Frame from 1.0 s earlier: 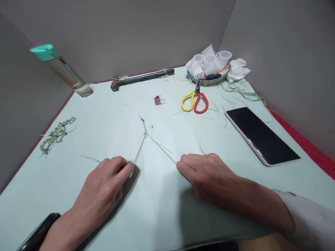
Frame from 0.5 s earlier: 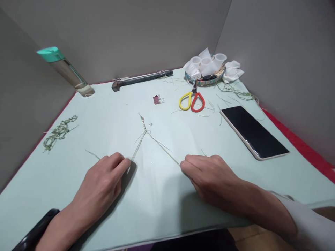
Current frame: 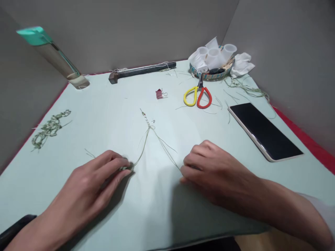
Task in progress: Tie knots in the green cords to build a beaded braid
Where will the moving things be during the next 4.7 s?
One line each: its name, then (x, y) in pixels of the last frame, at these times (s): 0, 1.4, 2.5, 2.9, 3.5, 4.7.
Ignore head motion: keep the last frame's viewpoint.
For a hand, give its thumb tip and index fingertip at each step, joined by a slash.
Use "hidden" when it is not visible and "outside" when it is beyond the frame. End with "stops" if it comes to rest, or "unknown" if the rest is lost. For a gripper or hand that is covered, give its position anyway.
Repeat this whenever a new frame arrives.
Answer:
green and white cord braid: (149, 126) (145, 122) (146, 122) (148, 119) (147, 121) (145, 121)
left hand: (121, 171)/(132, 169) (138, 128)/(139, 131) (134, 130)/(137, 140) (138, 122)/(140, 121) (151, 123)/(144, 131) (148, 123)/(146, 130)
right hand: (192, 172)/(198, 184) (164, 130)/(159, 130) (168, 131)/(166, 135) (165, 133)/(161, 133) (167, 133)/(164, 132) (155, 130)/(157, 138)

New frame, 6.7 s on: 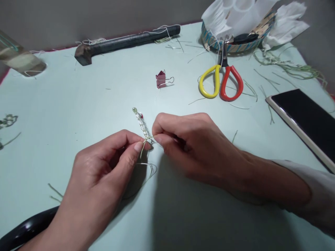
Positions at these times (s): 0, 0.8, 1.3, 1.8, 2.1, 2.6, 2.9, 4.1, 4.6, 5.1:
left hand: (153, 142)/(147, 159) (147, 142)/(140, 154) (148, 141)/(140, 156) (146, 137)/(142, 145) (147, 138)/(140, 154) (145, 140)/(142, 150) (145, 141)/(141, 145) (143, 149)/(134, 140) (143, 143)/(134, 149) (141, 146)/(134, 144)
right hand: (162, 136)/(167, 148) (157, 142)/(159, 153) (160, 140)/(161, 152) (160, 142)/(162, 151) (158, 140)/(165, 145) (155, 137)/(155, 143) (150, 136)/(154, 146) (159, 132)/(157, 143) (158, 128)/(162, 141) (158, 133)/(162, 146)

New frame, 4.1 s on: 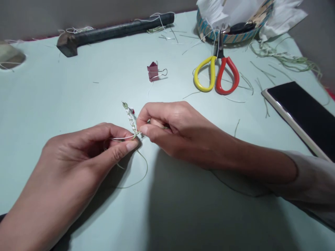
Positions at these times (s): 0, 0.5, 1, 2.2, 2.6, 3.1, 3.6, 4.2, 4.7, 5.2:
green and white cord braid: (135, 132) (133, 132) (134, 132) (133, 133) (135, 130) (133, 132) (135, 134) (134, 136) (135, 138) (138, 145)
left hand: (132, 146)/(124, 138) (131, 140)/(122, 147) (130, 144)/(123, 141) (123, 143)/(126, 139) (135, 135)/(127, 134) (129, 137)/(123, 148) unknown
right hand: (149, 128)/(146, 140) (148, 124)/(151, 138) (148, 129)/(151, 143) (154, 141)/(157, 139) (153, 141)/(160, 140) (157, 143)/(163, 138) (148, 134)/(148, 143) (143, 165)/(142, 142) (175, 175)/(172, 150) (186, 176)/(190, 169)

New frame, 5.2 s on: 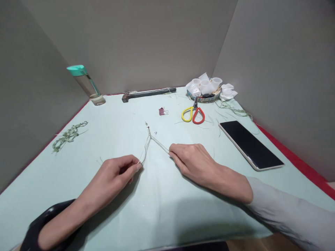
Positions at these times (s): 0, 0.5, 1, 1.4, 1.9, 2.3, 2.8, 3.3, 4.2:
green and white cord braid: (150, 137) (153, 135) (151, 136) (152, 135) (149, 135) (143, 132) (142, 124) hidden (156, 97)
left hand: (142, 162)/(136, 176) (132, 153)/(141, 145) (139, 160)/(153, 140) (140, 146)/(149, 140) (152, 128)/(145, 133) (149, 122)/(147, 122) (148, 109)/(143, 120) (155, 80)/(166, 119) (137, 102)/(153, 139)
right hand: (170, 158)/(174, 158) (176, 152)/(177, 158) (167, 159)/(156, 153) (169, 165)/(155, 160) (162, 168)/(155, 158) (163, 168)/(154, 158) (168, 112)/(162, 118) unknown

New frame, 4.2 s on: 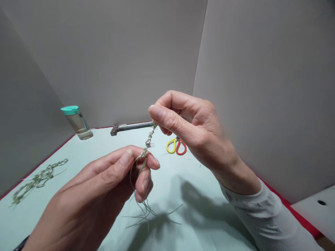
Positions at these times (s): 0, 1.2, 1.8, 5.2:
green and white cord braid: (145, 151) (148, 152) (143, 143) (151, 132)
left hand: (132, 149)/(143, 178) (140, 157)/(144, 180) (144, 155)/(140, 181) (146, 157)/(142, 153)
right hand: (140, 104)/(163, 130) (139, 106)/(158, 129) (127, 148)/(156, 161) unknown

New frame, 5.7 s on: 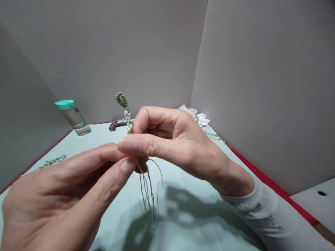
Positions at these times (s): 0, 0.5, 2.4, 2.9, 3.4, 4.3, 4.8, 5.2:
green and white cord braid: hidden (130, 140) (148, 175) (150, 178) (152, 179) (150, 178) stops

